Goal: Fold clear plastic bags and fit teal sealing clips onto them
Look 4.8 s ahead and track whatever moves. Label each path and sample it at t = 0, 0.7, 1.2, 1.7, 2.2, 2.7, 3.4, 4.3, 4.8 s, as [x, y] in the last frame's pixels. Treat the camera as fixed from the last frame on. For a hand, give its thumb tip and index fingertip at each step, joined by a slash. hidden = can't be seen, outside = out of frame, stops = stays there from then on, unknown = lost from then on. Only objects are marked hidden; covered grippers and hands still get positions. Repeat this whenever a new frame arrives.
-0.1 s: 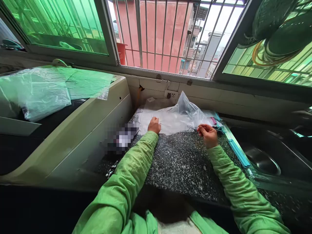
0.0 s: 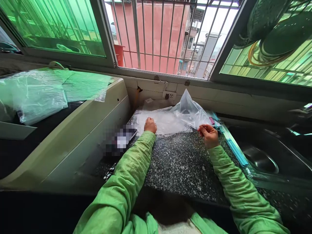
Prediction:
clear plastic zip bag: [190, 112] [176, 125] [172, 130] [174, 124] [175, 127] [170, 129] [175, 146] stops
left hand: [155, 124]/[154, 121] [161, 130]/[158, 116] [162, 131]/[160, 125] [160, 130]/[159, 128] [162, 127]/[162, 127] [155, 134]/[157, 133] [155, 141]/[157, 140] [152, 141]/[154, 139] [151, 139]/[152, 138]
right hand: [199, 126]/[200, 127] [197, 142]/[196, 140] [190, 143]/[190, 142] [189, 142]/[188, 142] [191, 139]/[190, 141] [188, 142]/[188, 143] [194, 138]/[192, 143] [200, 138]/[200, 137] [197, 142]/[196, 141]

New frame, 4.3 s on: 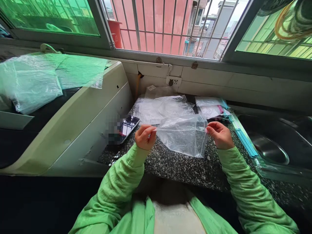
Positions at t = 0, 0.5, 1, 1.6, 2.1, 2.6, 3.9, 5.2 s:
clear plastic zip bag: [183, 135] [180, 134] [191, 136] [196, 124] [192, 126] [181, 124] [189, 129] [181, 133]
left hand: [155, 130]/[156, 129] [154, 129]/[155, 127] [159, 126]/[159, 121] [169, 133]/[167, 125] [165, 128]/[165, 128] [162, 127]/[163, 128] [158, 124]/[157, 127] [152, 122]/[151, 124]
right hand: [207, 127]/[208, 126] [203, 132]/[203, 131] [217, 126]/[218, 125] [225, 121]/[226, 121] [220, 123]/[221, 123] [206, 122]/[207, 117] [207, 98]/[207, 100] [190, 142]/[192, 146]

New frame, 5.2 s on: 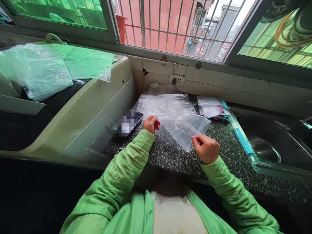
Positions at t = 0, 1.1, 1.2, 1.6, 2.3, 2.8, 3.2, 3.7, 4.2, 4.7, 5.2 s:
clear plastic zip bag: [184, 128] [199, 121] [199, 124] [196, 122] [175, 118] [170, 129] [174, 135] [180, 137] [181, 139] [181, 140] [184, 144]
left hand: [158, 117]/[156, 119] [159, 119]/[157, 123] [160, 120]/[156, 120] [160, 118]/[159, 122] [143, 106]/[144, 117] [146, 110]/[146, 117] [150, 112]/[148, 111] [168, 135]/[168, 133] [169, 129]/[168, 128] [173, 131]/[172, 128] [165, 122]/[162, 122]
right hand: [193, 137]/[195, 141] [224, 122]/[225, 124] [228, 119]/[228, 122] [229, 109]/[226, 113] [207, 121]/[204, 119] [190, 136]/[190, 136] [198, 136]/[199, 138] [201, 142]/[202, 145] [201, 137]/[204, 140] [191, 127]/[193, 129] [196, 128]/[198, 130]

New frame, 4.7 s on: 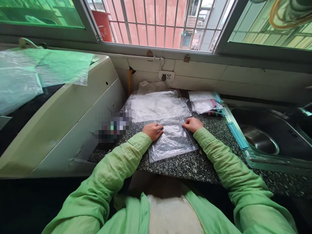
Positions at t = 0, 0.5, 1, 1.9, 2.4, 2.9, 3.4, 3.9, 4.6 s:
clear plastic zip bag: [172, 139] [175, 144] [182, 141] [179, 149] [179, 148] [178, 152] [179, 152] [176, 152] [174, 151]
left hand: [163, 131]/[162, 128] [153, 123]/[151, 123] [155, 124]/[155, 127] [158, 127]/[155, 130] [155, 127]/[154, 130] [158, 131]/[157, 132] [159, 134]/[156, 136] [159, 131]/[158, 131] [158, 130]/[157, 132]
right hand: [182, 125]/[185, 127] [187, 126]/[190, 127] [193, 123]/[198, 126] [176, 126]/[179, 127] [180, 125]/[184, 126] [178, 126]/[180, 128] [178, 125]/[180, 127] [176, 126]/[178, 129] [178, 124]/[180, 125]

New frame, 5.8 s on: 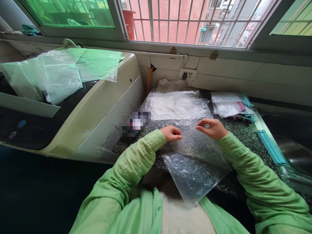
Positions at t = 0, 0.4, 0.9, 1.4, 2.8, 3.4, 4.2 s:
clear plastic zip bag: [194, 162] [192, 163] [192, 164] [191, 165] [198, 155] [194, 158] [194, 157]
left hand: [185, 139]/[179, 139] [187, 136]/[181, 139] [186, 138]/[180, 141] [188, 137]/[185, 138] [183, 135]/[182, 137] [182, 137]/[178, 138] [183, 133]/[177, 137]

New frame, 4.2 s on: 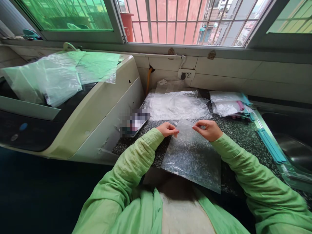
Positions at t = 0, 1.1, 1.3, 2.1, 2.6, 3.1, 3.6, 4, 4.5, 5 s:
clear plastic zip bag: [194, 156] [194, 157] [193, 160] [191, 162] [191, 162] [189, 162] [189, 160] [191, 160] [189, 160] [188, 156]
left hand: [182, 133]/[176, 137] [182, 132]/[176, 135] [182, 129]/[175, 132] [181, 127]/[177, 131] [182, 129]/[177, 131] [182, 129]/[177, 130] [181, 128]/[175, 129] [181, 131]/[178, 130] [180, 129]/[176, 131] [178, 127]/[174, 128]
right hand: [193, 127]/[194, 129] [190, 129]/[191, 132] [188, 131]/[190, 133] [187, 131]/[188, 133] [187, 132]/[187, 134] [187, 132]/[188, 134] [191, 131]/[191, 133] [190, 131]/[190, 133] [189, 131]/[190, 133] [193, 130]/[194, 132]

